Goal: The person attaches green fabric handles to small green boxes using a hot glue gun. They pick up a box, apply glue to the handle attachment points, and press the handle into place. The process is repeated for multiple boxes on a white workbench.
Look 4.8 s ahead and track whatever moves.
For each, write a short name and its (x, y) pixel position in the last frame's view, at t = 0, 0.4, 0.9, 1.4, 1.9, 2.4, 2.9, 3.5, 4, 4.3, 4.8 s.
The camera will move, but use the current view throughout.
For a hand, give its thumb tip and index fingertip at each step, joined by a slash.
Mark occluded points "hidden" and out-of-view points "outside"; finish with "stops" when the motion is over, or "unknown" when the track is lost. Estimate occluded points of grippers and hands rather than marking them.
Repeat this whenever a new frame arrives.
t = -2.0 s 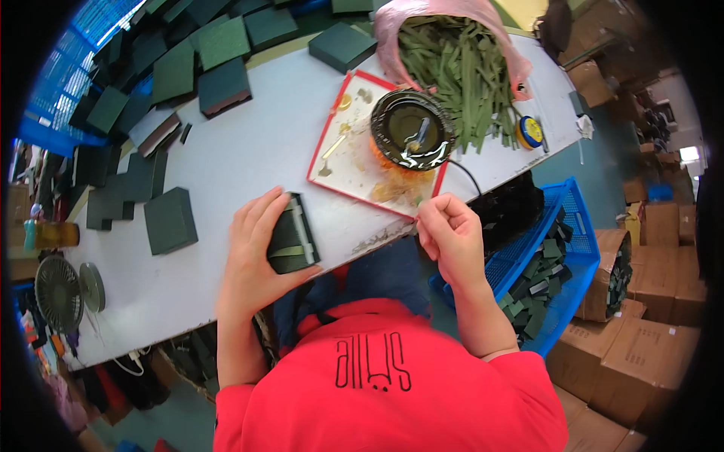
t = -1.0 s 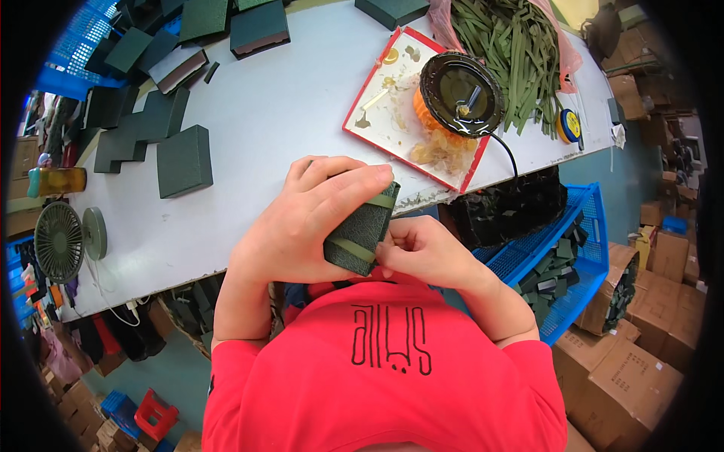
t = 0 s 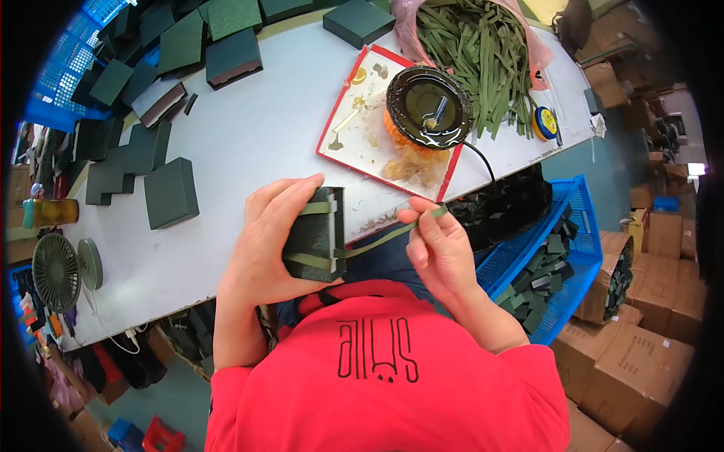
small dark green box with ribbon handle: (315, 235) (285, 237) (311, 233) (312, 234) (311, 233) (328, 253) (331, 255) (324, 251) (325, 252) (331, 257) (309, 244)
olive green ribbon strip: (390, 235) (386, 224) (404, 216) (404, 214) (406, 227) (388, 283) (389, 281) (394, 263) (370, 259) (371, 263) (381, 243)
left hand: (331, 276)/(314, 179) (305, 273)/(278, 188) (319, 271)/(311, 185) (320, 272)/(315, 187) (320, 272)/(313, 188) (340, 290)/(341, 199) (340, 292)/(347, 201) (333, 286)/(338, 201) (333, 286)/(338, 202) (337, 284)/(349, 208) (318, 282)/(317, 202)
right hand: (428, 213)/(409, 197) (463, 188)/(446, 177) (452, 157)/(444, 163) (446, 149)/(443, 162) (446, 161)/(445, 175) (367, 228)/(369, 237) (362, 227)/(370, 238) (376, 205)/(365, 225) (372, 212)/(364, 219) (357, 223)/(364, 240) (415, 197)/(401, 194)

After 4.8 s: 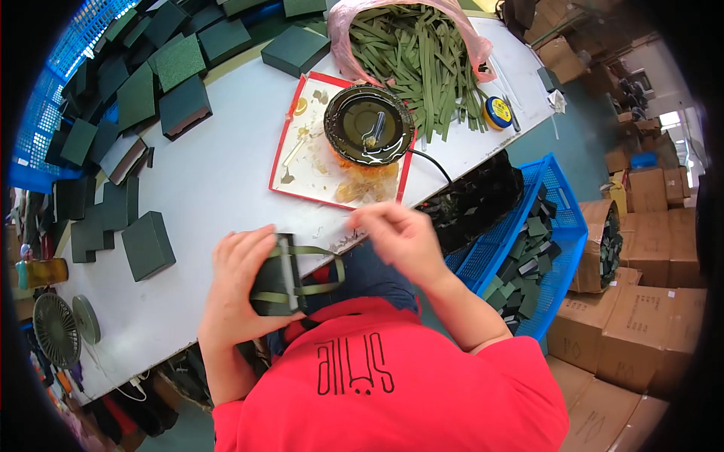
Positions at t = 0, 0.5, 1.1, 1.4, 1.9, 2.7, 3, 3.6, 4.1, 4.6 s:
small dark green box with ribbon handle: (276, 277) (186, 311) (149, 345) stops
small dark green box: (148, 245) (148, 245) (148, 240) (218, 240) (245, 230) (250, 230) (252, 230) (254, 235) (286, 266) (297, 268)
olive green ribbon strip: (338, 267) (222, 258) (144, 283) stops
olive green ribbon strip: hidden hidden (453, 126) (457, 131) (452, 166) (398, 190) (395, 193) (392, 195) (316, 278) (317, 270)
left hand: (292, 311)/(273, 238) (211, 330)/(180, 288) (176, 244)/(131, 224) (221, 269)/(199, 210) (264, 257)/(220, 193) unknown
right hand: (367, 215)/(356, 214) (431, 128)/(437, 134) (458, 128)/(460, 116) (470, 133)/(463, 125) (475, 185)/(477, 177) (401, 163)/(399, 172) (397, 161)/(398, 172) (394, 189)/(399, 199) (317, 284)/(328, 287) (322, 282)/(334, 287)

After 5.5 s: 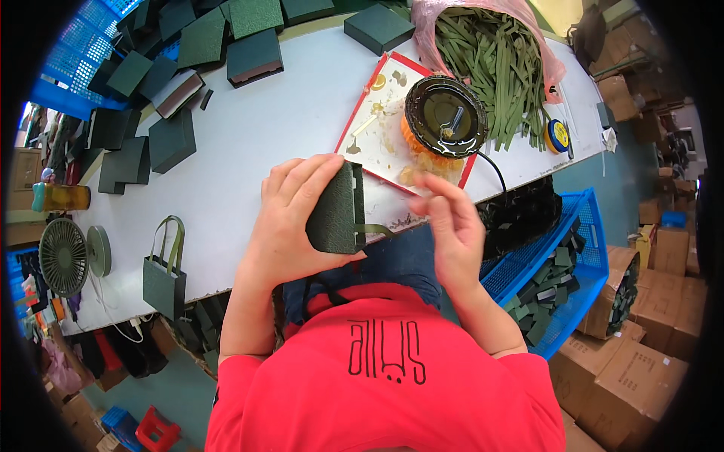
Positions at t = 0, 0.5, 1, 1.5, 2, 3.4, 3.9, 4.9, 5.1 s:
small dark green box: (337, 210) (353, 228) (319, 228) (337, 230) (343, 230) (358, 257) (350, 246) (355, 261) (316, 228)
olive green ribbon strip: (376, 229) (402, 239) (421, 220) (427, 217) (426, 220) (409, 281) (405, 249) (383, 278) (385, 226)
left hand: (355, 248)/(342, 161) (363, 266)/(357, 179) (329, 267)/(317, 184) (345, 270)/(340, 185) (352, 270)/(349, 186) (359, 290)/(382, 212) (355, 289)/(365, 196) (350, 290)/(373, 228) (322, 265)/(323, 193)
right hand: (430, 209)/(416, 193) (426, 226)/(403, 214) (486, 198)/(473, 185) (475, 165)/(466, 172) (467, 156)/(463, 168) (386, 237)/(397, 249) (419, 205)/(411, 201) (378, 240)/(377, 231) (433, 216)/(420, 198)

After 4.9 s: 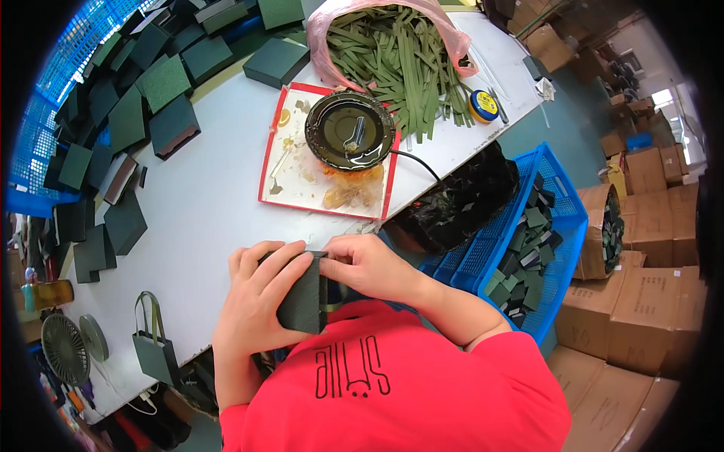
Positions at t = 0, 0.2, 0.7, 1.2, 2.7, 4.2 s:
small dark green box: (303, 294) (262, 272) (216, 261) (224, 256) (239, 263) (287, 280)
olive green ribbon strip: (336, 302) (325, 252) (181, 208) hidden (243, 263) (287, 281)
olive green ribbon strip: hidden hidden (414, 125) (439, 131) (377, 181) (319, 289)
left hand: (309, 320)/(307, 260) (281, 303)/(257, 240) (188, 262)/(182, 256) (239, 281)/(230, 269) (257, 289)/(231, 225) (296, 303)/(288, 233)
right hand: (320, 268)/(320, 259) (364, 231)/(348, 218) (420, 130)/(428, 137) (441, 139)/(448, 145) (377, 167)/(379, 183) (315, 292)/(335, 296)

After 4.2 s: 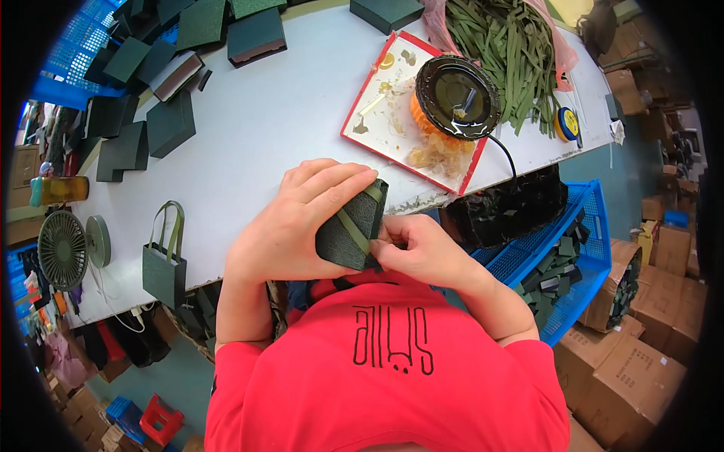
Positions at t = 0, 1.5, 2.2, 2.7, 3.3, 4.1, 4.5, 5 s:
small dark green box: (351, 226) (315, 218) (354, 224) (354, 222) (358, 238) (358, 243) (357, 238) (356, 232)
olive green ribbon strip: (351, 227) (306, 225) (346, 231) (347, 231) (356, 243) (357, 248) (356, 246) (354, 238)
olive green ribbon strip: (374, 245) (413, 210) (423, 203) (426, 206) (401, 276) (408, 263) (405, 251) (402, 233)
left hand: (349, 254)/(372, 176) (320, 258)/(322, 170) (356, 259)/(370, 177) (354, 257)/(370, 177) (355, 273)/(381, 184) (352, 272)/(382, 196) (349, 271)/(378, 192) (353, 264)/(378, 187)
right hand: (371, 247)/(388, 257) (499, 178)/(485, 172) (483, 143)/(475, 152) (483, 144)/(482, 154) (401, 215)/(403, 220) (396, 211)/(394, 222) (401, 209)/(402, 210) (417, 189)/(403, 185)

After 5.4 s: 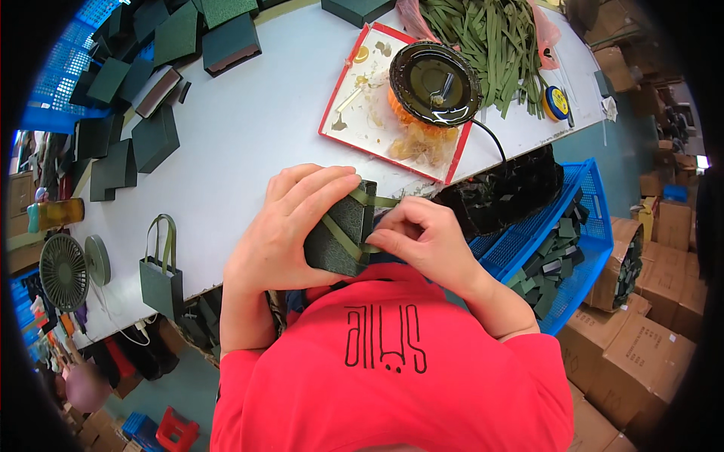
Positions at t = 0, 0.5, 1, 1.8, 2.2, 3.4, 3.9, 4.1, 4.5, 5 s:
small dark green box: (340, 231) (340, 229) (334, 228) (342, 229) (319, 241) (152, 297) stops
small dark green box without handles: (155, 139) (155, 139) (155, 139) (155, 139) (155, 139) (186, 126) (276, 173) (277, 176) (277, 179) (270, 167)
olive green ribbon strip: (340, 236) (340, 237) (332, 233) (340, 235) (333, 236) (149, 228) stops
olive green ribbon strip: (387, 205) (385, 202) (404, 212) (403, 220) (395, 199) (160, 226) stops
left hand: (339, 258)/(354, 180) (340, 259)/(352, 180) (336, 260)/(344, 176) (344, 264)/(353, 181) (336, 267)/(326, 183) (211, 141)/(175, 116) (279, 212)/(282, 160) (301, 204)/(271, 143) (290, 211)/(281, 150) (293, 191)/(283, 156)
right hand: (375, 240)/(389, 238) (376, 234)/(378, 235) (389, 227)/(398, 230) (398, 202)/(402, 203) (410, 203)/(402, 212) (443, 194)/(442, 181) (489, 176)/(483, 188) (519, 157)/(516, 158) (505, 111)/(505, 116) (491, 98)/(491, 106)

